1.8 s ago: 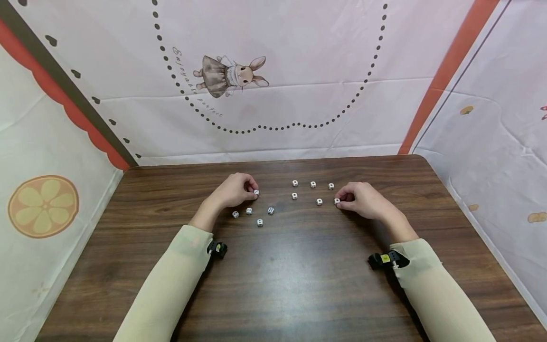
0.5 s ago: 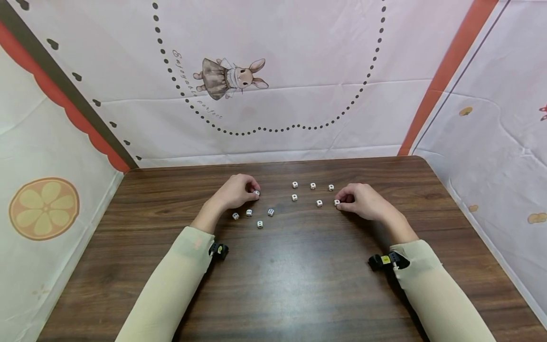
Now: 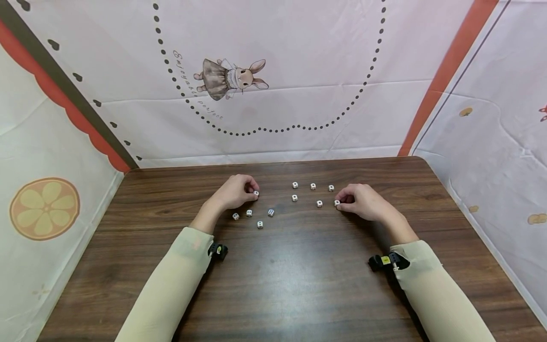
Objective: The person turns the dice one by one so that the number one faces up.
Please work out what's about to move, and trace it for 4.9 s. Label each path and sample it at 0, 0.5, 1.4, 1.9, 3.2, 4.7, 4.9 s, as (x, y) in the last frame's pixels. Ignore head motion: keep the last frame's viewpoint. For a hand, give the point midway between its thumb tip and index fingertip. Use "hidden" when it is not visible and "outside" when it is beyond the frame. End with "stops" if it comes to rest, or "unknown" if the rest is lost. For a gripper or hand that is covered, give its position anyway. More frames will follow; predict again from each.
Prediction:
left hand: (253, 195) (251, 194) (237, 205) (234, 215) stops

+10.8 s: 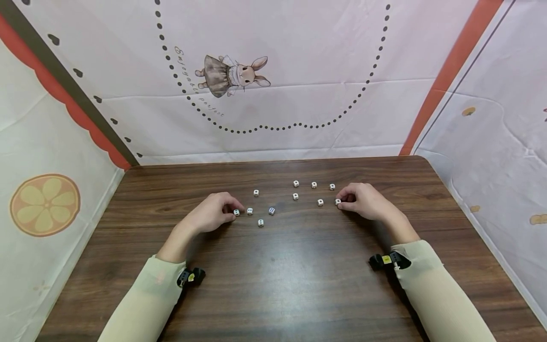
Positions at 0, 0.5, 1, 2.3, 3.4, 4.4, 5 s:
small white die: (250, 211) (250, 211) (250, 211) (250, 210) (255, 202) stops
left hand: (235, 214) (233, 215) (232, 214) (249, 211) (250, 205) stops

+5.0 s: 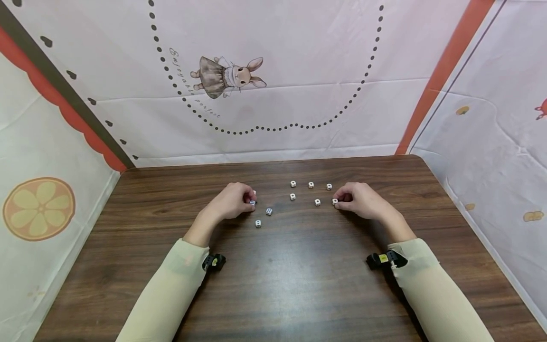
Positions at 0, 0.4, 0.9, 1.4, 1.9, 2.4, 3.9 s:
left hand: (251, 205) (250, 205) (249, 206) (252, 205) (255, 207) (254, 205) (266, 209)

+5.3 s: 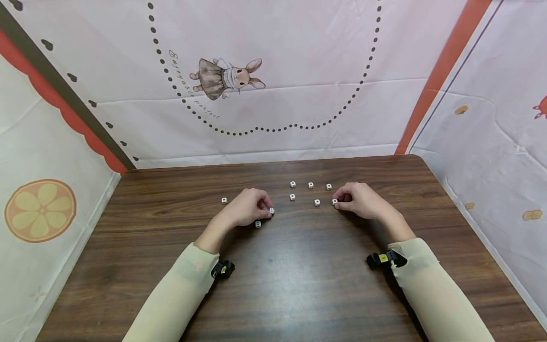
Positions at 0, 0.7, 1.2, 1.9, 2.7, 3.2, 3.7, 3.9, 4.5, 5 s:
left hand: (267, 213) (266, 217) (270, 216) (268, 215) (267, 213) (266, 215) (265, 215) (265, 214) (257, 218) (256, 226)

